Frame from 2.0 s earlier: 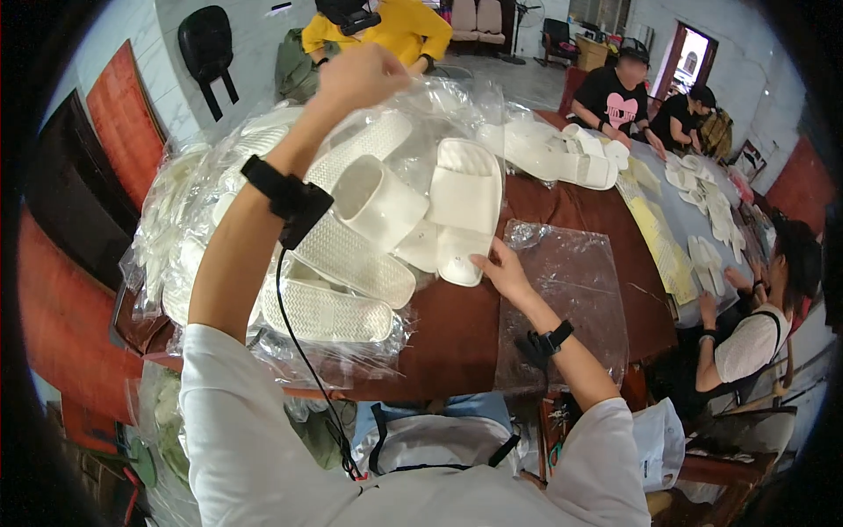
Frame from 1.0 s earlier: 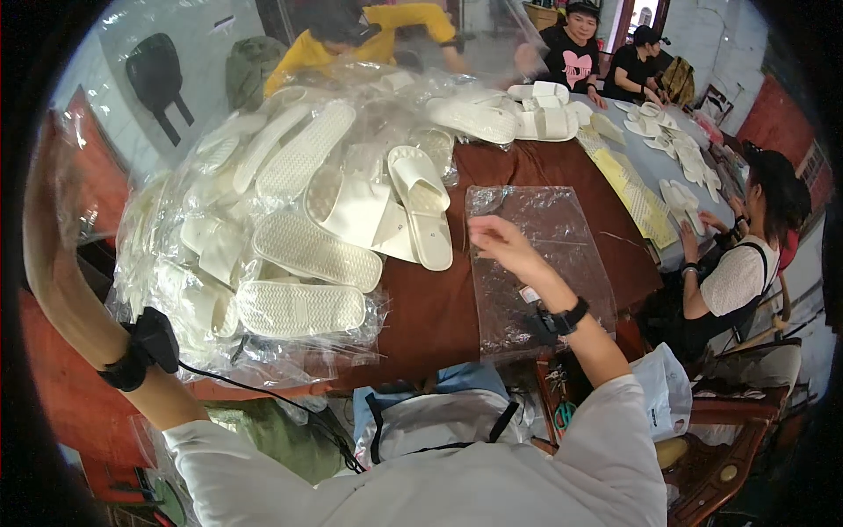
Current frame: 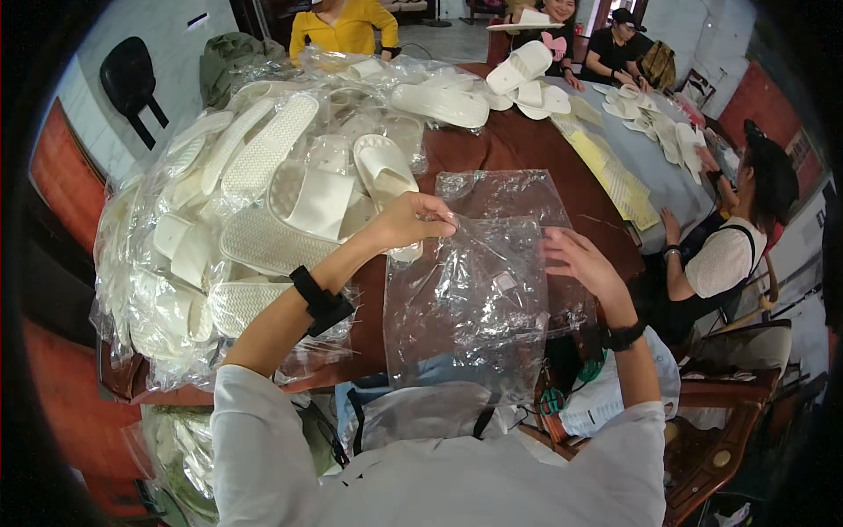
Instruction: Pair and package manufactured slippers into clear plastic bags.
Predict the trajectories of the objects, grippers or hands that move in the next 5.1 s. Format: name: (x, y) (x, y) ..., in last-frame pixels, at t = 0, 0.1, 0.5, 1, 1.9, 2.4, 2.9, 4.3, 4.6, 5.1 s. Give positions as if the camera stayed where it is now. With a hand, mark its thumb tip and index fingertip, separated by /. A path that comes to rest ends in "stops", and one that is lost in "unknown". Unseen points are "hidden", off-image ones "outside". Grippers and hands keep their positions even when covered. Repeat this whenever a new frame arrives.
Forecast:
clear plastic bag: (466, 306) (468, 307) (494, 300) (509, 297) (519, 269) (515, 270) (505, 264) (514, 247) stops
white slipper: (323, 206) (323, 206) (323, 206) (323, 206) (323, 206) (323, 206) (323, 206) (330, 221) (361, 270) (424, 312)
white slipper: (389, 182) (389, 182) (389, 182) (389, 182) (389, 182) (389, 182) (389, 182) (381, 208) (422, 247) (459, 279)
left hand: (451, 231)/(450, 228) (453, 231)/(452, 229) (442, 228)/(433, 231) (443, 220)/(437, 224) (475, 274)/(478, 239) (476, 296)/(471, 259) (447, 283)/(434, 239) (316, 202)/(306, 161) (328, 241)/(319, 194) (404, 285)/(397, 260)
right hand: (557, 235)/(546, 234) (548, 232)/(538, 235) (569, 224)/(569, 231) (583, 253)/(577, 254) (577, 222)/(576, 228) (563, 238)/(572, 228) (564, 256)/(574, 231) (407, 262)/(413, 226) (458, 304)/(457, 255) (502, 352)/(498, 308)

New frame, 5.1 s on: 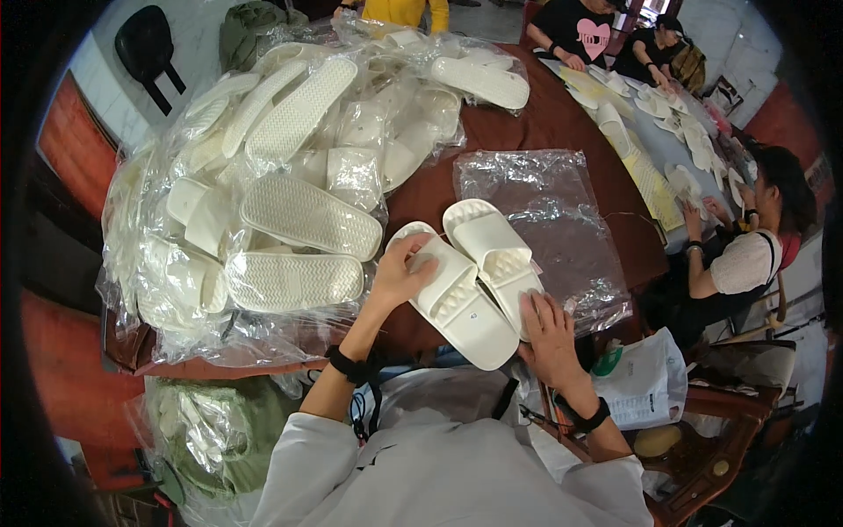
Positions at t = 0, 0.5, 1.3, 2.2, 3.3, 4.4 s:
white slipper: (452, 294) (445, 293) (444, 292) (448, 291) (431, 290) (439, 286)
white slipper: (497, 263) (492, 252) (485, 247) (498, 246) (462, 235) (480, 242)
left hand: (434, 265)/(428, 238) (431, 286)/(413, 253) (416, 245)/(416, 227) (404, 230)/(400, 225) (435, 247)/(429, 232) (417, 264)/(410, 238)
right hand: (528, 340)/(530, 296) (485, 295)/(494, 265) (474, 281)/(482, 271) (487, 288)/(490, 270) (452, 245)/(455, 237) (480, 283)/(489, 272)

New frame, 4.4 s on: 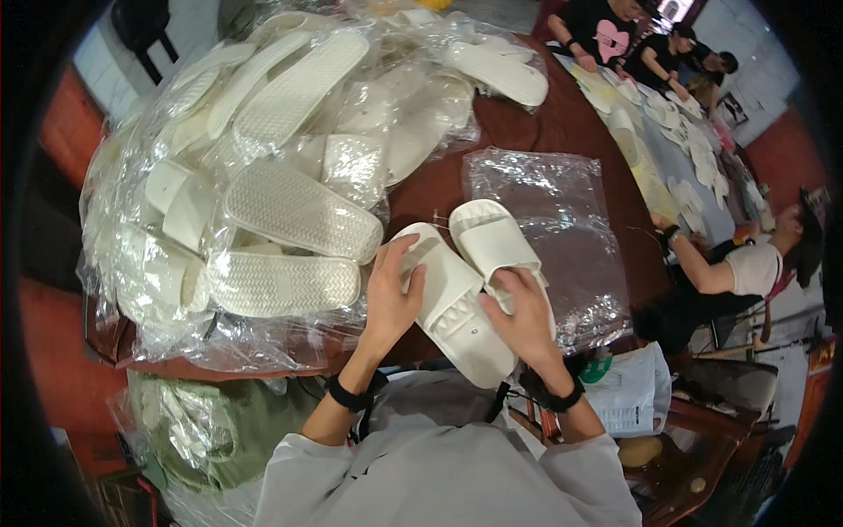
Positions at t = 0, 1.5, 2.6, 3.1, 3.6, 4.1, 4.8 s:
white slipper: (452, 303) (594, 215) stops
white slipper: (503, 261) (626, 212) (631, 218) stops
clear plastic bag: (292, 250) (292, 250) (292, 250) (306, 241) (315, 238) (365, 229) (362, 201)
white slipper: (303, 211) (303, 211) (303, 211) (303, 211) (330, 208) (276, 278) (322, 259)
white slipper: (283, 283) (283, 283) (283, 283) (283, 283) (286, 288) (401, 261) (393, 225)
right hand: (489, 294)/(498, 282) (617, 201)/(628, 212) (560, 286)/(567, 266) (378, 340)/(374, 297) (360, 330)/(374, 268) (385, 349)/(390, 285) (433, 261)/(431, 242)

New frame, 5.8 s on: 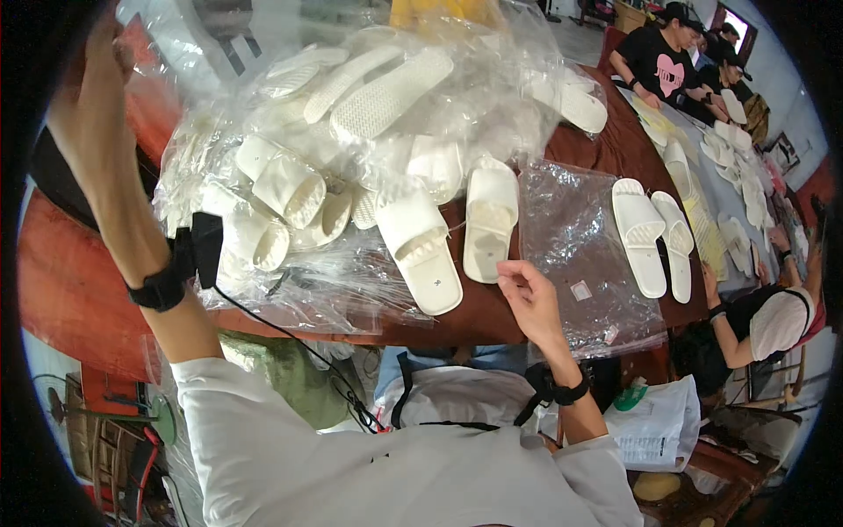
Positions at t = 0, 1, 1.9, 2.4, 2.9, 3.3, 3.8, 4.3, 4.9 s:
clear plastic bag: (316, 86) (438, 255) (438, 267) (432, 291) (470, 296) (501, 299) (558, 268) (557, 270) (581, 262)
right hand: (503, 280)/(502, 267) (510, 331)/(520, 296) (551, 311)/(551, 307) (565, 322)/(566, 314) (572, 254)/(574, 239) (595, 210)/(587, 220) (627, 186)/(621, 194) (633, 216)/(637, 220) (643, 234)/(641, 230)

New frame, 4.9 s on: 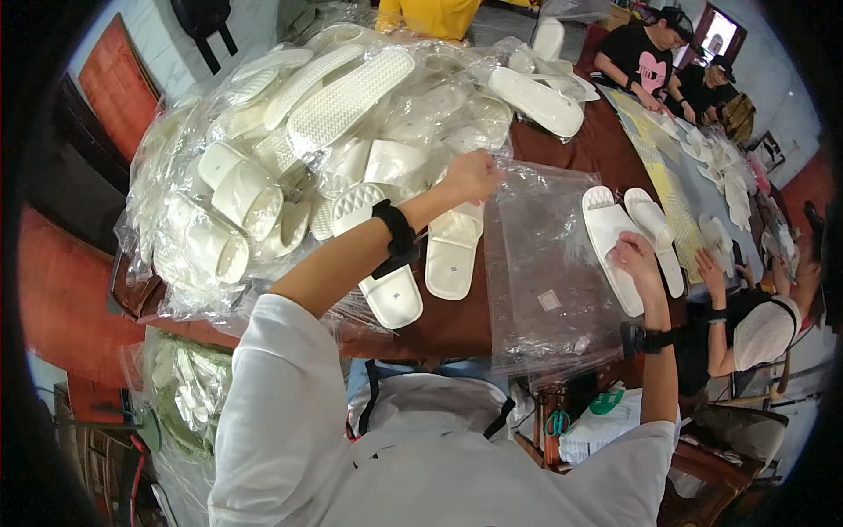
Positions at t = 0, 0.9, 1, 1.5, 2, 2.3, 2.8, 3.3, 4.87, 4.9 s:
white slipper: (378, 260) (384, 262) (385, 263) (377, 299) (382, 301) (382, 301) (386, 304) (388, 292) (399, 326) (399, 328)
white slipper: (454, 240) (454, 240) (454, 240) (434, 264) (441, 271) (441, 271) (443, 266) stops
left hand: (501, 174)/(491, 174) (385, 258)/(378, 203) (388, 257)/(378, 203) (413, 334)/(424, 312) (405, 353)/(423, 342) (410, 348)/(425, 338) (390, 322)/(387, 272) (390, 321)/(377, 261) (390, 293)/(402, 273) (399, 296)/(403, 275)
right hand: (620, 242)/(619, 237) (411, 259)/(426, 254) (412, 256)/(423, 253) (428, 332)/(435, 328) (432, 346)/(439, 342) (435, 342)/(439, 339) (424, 313)/(431, 275) (414, 291)/(418, 272) (424, 313)/(427, 300) (423, 315)/(426, 301)

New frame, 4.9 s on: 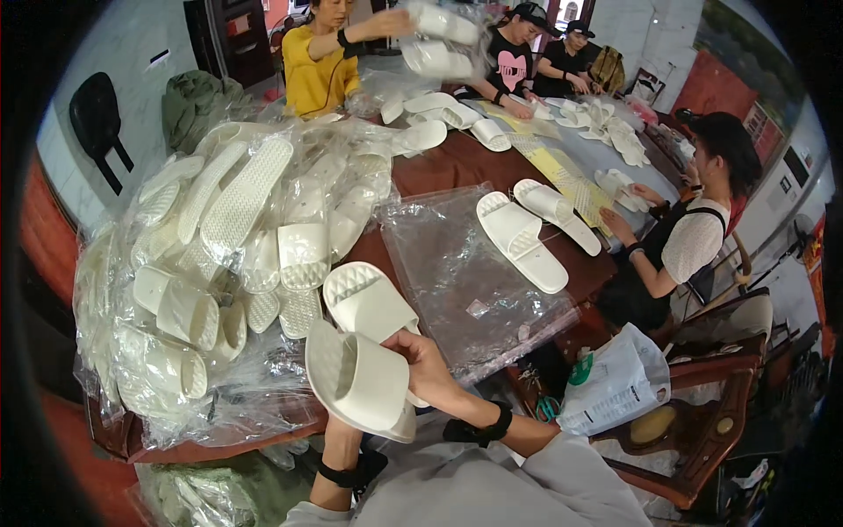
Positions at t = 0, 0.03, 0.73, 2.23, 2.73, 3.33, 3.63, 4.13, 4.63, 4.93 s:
white slipper: (361, 382) (362, 384) (537, 232) (507, 200) (507, 200) (507, 200) (507, 200) (507, 200) hidden hidden
white slipper: (374, 310) (375, 310) (565, 179) (531, 183) (531, 183) (531, 183) (531, 183) (531, 183) hidden hidden
clear plastic bag: (234, 191) (234, 191) (234, 191) (234, 191) (251, 184) (244, 177) (321, 260) (362, 259) (324, 220) (306, 167)
white slipper: (248, 195) (248, 195) (248, 195) (248, 195) (264, 193) (278, 177) (352, 276) (362, 277) (334, 234) (329, 220)
white slipper: (211, 188) (211, 188) (211, 188) (211, 188) (220, 180) (166, 203) (279, 293) (341, 338) (318, 298) (326, 289)
left hand: (342, 357)/(346, 335) (351, 357)/(347, 337) (467, 364)/(466, 340) (260, 264)/(246, 246) (205, 212)/(215, 219) (205, 117)/(216, 119) (246, 170)/(277, 175) (238, 174)/(280, 182) (268, 141)/(276, 143) (223, 103)/(233, 98)
right hand: (376, 361)/(375, 350) (376, 363)/(374, 350) (564, 214)/(560, 204) (427, 347)/(418, 341) (434, 359)/(424, 353) (415, 340)/(405, 318) (380, 365)/(393, 285) (396, 334)/(389, 301) (404, 274)/(400, 255) (408, 308)/(405, 292)

